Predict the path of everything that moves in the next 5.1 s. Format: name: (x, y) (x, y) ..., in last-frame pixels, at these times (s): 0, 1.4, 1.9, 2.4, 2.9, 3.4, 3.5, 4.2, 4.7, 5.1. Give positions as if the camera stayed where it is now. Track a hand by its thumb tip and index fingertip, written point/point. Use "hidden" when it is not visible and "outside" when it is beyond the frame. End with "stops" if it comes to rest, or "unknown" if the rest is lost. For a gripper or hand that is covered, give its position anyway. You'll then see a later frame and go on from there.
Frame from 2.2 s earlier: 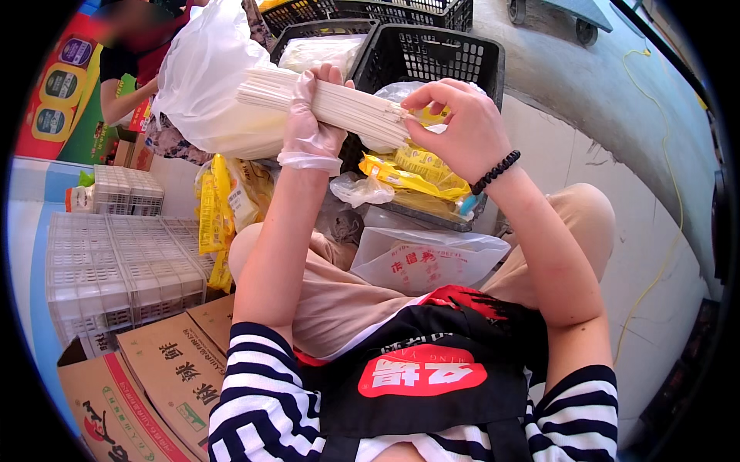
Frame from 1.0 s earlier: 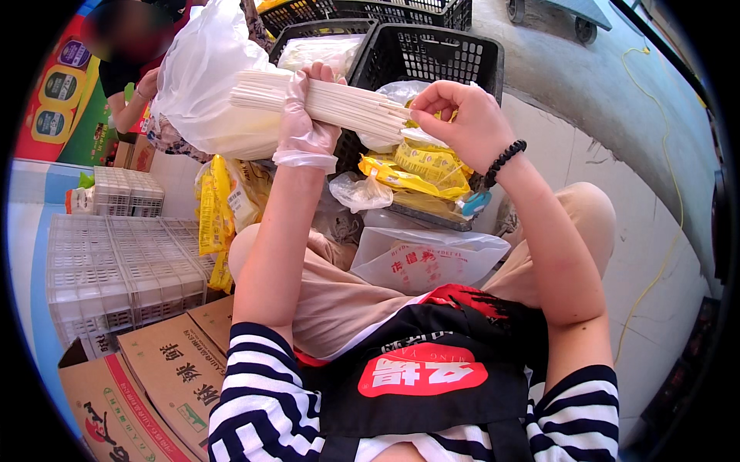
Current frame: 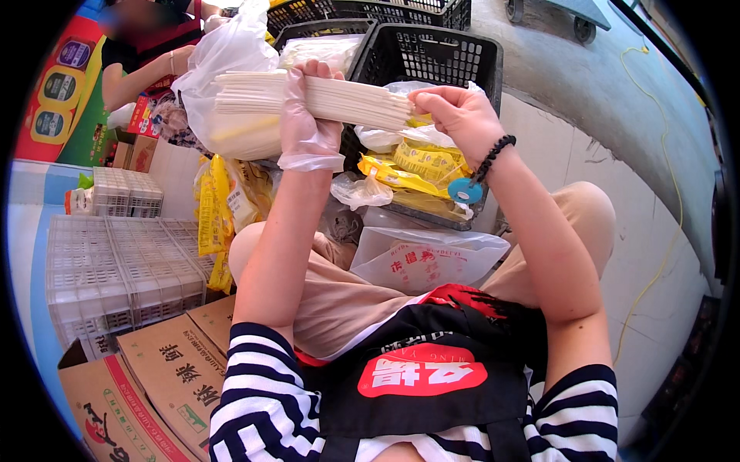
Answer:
bundle of dry white noodles: (313, 98) (340, 106) (335, 106) (336, 105) (337, 104) (340, 105) (338, 104) (331, 102) stops
left hand: (291, 72)/(300, 67) (328, 84)/(322, 70) (321, 80)/(318, 72) (327, 80)/(323, 71) (335, 81)/(330, 73) (333, 78)/(329, 71) (330, 78)/(326, 71) (320, 76)/(315, 68) unknown
right hand: (420, 100)/(409, 100) (420, 104)/(405, 125) (423, 104)/(423, 98) (417, 120)/(420, 114) (427, 117)/(427, 112) (426, 107)/(431, 106) (423, 104)/(421, 105) (423, 114)/(424, 108) (419, 116)/(421, 106) (416, 117)/(417, 111)

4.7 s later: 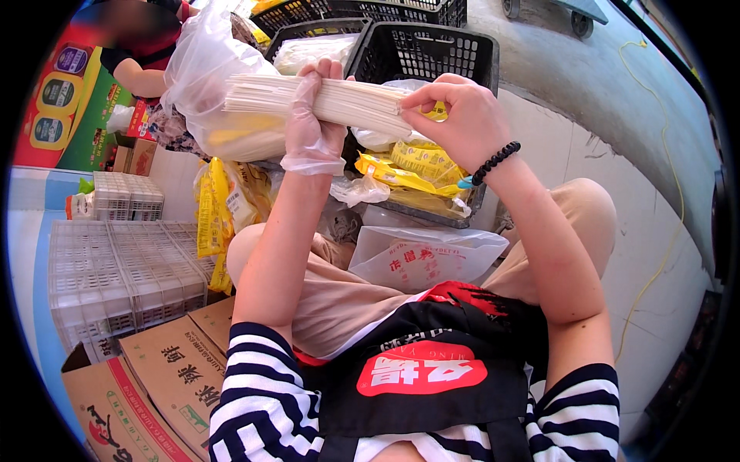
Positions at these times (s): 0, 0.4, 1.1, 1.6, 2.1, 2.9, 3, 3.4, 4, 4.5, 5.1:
right hand: (413, 114)/(414, 104) (410, 115)/(411, 109) (416, 104)/(418, 100) (417, 107)/(422, 105) (413, 109)/(420, 107) (419, 96)/(416, 99) (413, 98)/(409, 103) (407, 94)/(406, 102) (405, 94)/(401, 113) (392, 98)/(399, 99) (391, 108)/(389, 115)

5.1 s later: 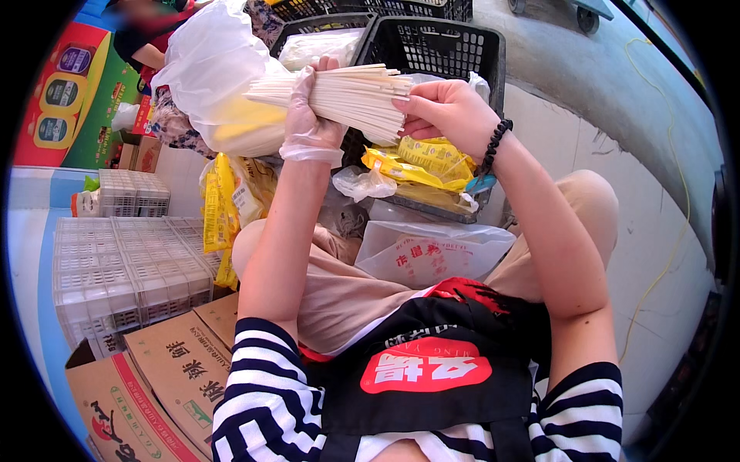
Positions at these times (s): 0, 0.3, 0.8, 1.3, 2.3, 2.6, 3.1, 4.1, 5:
bundle of dry white noodles: (328, 95) (329, 93) (309, 87) (329, 74) (362, 60) (359, 68) (347, 73) (334, 81) (340, 73)
left hand: (307, 73)/(311, 67) (306, 73)/(311, 66) (286, 64)/(291, 54) (363, 59)/(368, 58) (387, 84)/(381, 54) (387, 86)/(384, 63) (374, 75)/(375, 58) (347, 63)/(357, 55) (374, 67)/(373, 58)
right hand: (396, 101)/(394, 109) (399, 92)/(392, 110) (411, 89)/(391, 105) (413, 93)/(386, 83) (385, 128)/(392, 121) (378, 141)/(389, 126) (372, 146)/(381, 135) (386, 106)/(362, 133) (423, 98)/(385, 99)

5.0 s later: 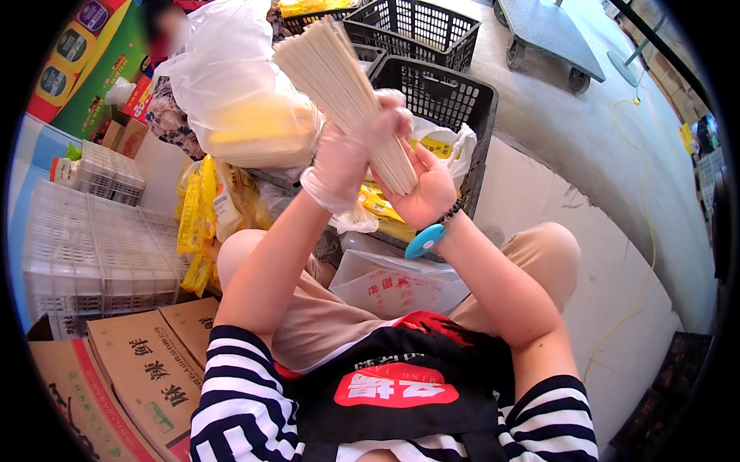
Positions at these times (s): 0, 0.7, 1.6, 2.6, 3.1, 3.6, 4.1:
bundle of dry white noodles: (357, 107) (371, 106) (361, 128) (404, 306) (406, 294) (404, 289) (395, 290)
left hand: (395, 111)/(395, 102) (401, 117)/(401, 103) (365, 102)/(356, 98) (367, 328)/(381, 326) (372, 339)/(375, 332) (372, 339)/(373, 334) (356, 310)/(355, 309)
right hand: (422, 143)/(388, 138) (364, 185)/(372, 185) (359, 202)/(368, 202) (478, 304)/(483, 288) (435, 294)/(447, 283) (432, 292)/(431, 266) (473, 269)/(488, 261)

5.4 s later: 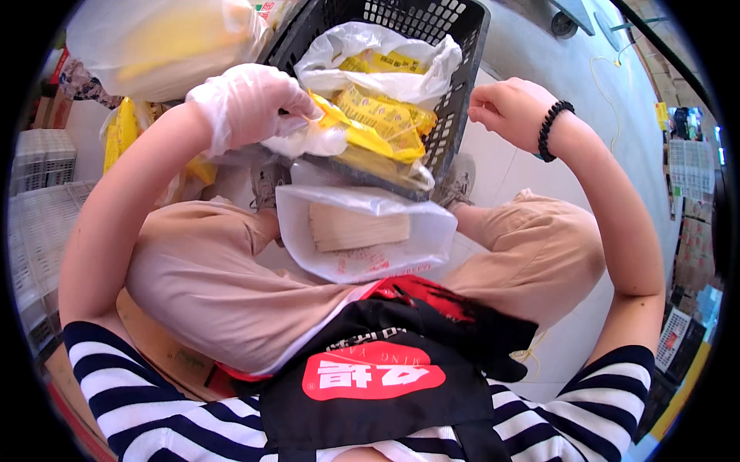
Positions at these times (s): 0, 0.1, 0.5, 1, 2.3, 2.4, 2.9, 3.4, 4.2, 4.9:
yellow noodle packet: (383, 64) (383, 64) (383, 64) (382, 88) (380, 87) (381, 88) (387, 90) (386, 87) (385, 81) (374, 80)
left hand: (293, 121)/(306, 115) (312, 98)/(322, 91) (356, 75)/(378, 60) (344, 101)/(352, 99) (361, 120)/(377, 115) (360, 122)/(376, 117) (357, 126)/(369, 123) (374, 102)/(376, 95) (388, 106)/(388, 98) (349, 105)/(348, 100)
right hand: (479, 112)/(487, 117) (468, 90)/(474, 93) (416, 101)/(412, 95) (389, 74)/(387, 73) (378, 107)/(384, 80) (382, 108)/(381, 82) (378, 106)/(376, 87) (372, 100)/(375, 92) (365, 95)/(375, 92) (355, 69)/(366, 87)

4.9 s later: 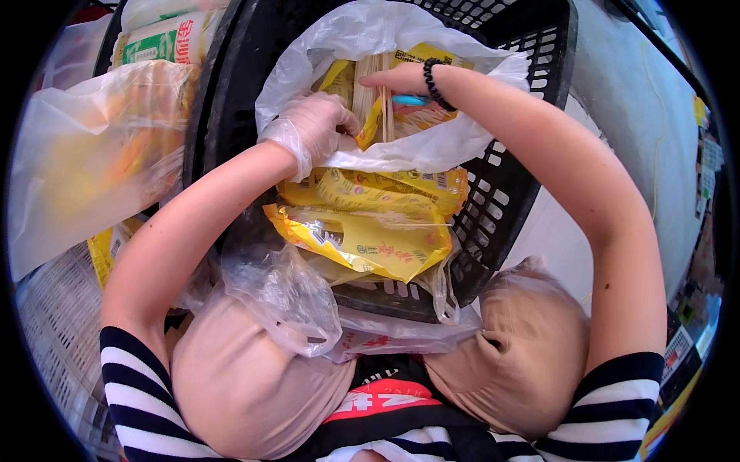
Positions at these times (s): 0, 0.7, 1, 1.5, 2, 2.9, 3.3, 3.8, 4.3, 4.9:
yellow noodle packet: (386, 97) (389, 87) (390, 87) (392, 88) (405, 94) (403, 106) (393, 99) (396, 105) (396, 101) (382, 96)
left hand: (350, 144)/(349, 134) (353, 137)/(353, 125) (352, 138)/(354, 126) (357, 135)/(356, 122) (359, 134)/(356, 132) (353, 155)/(355, 152) (346, 153)/(346, 144) (347, 148)/(345, 147) (359, 150)/(355, 144) (339, 138)/(334, 141)
right hand: (358, 78)/(377, 97) (372, 127)/(371, 125) (377, 130)/(376, 127) (382, 123)/(382, 121) (375, 126)/(379, 126) (400, 134)/(403, 131) (397, 93)/(401, 92) (370, 110)/(360, 107) (376, 116)/(360, 113) (375, 96)/(352, 88)

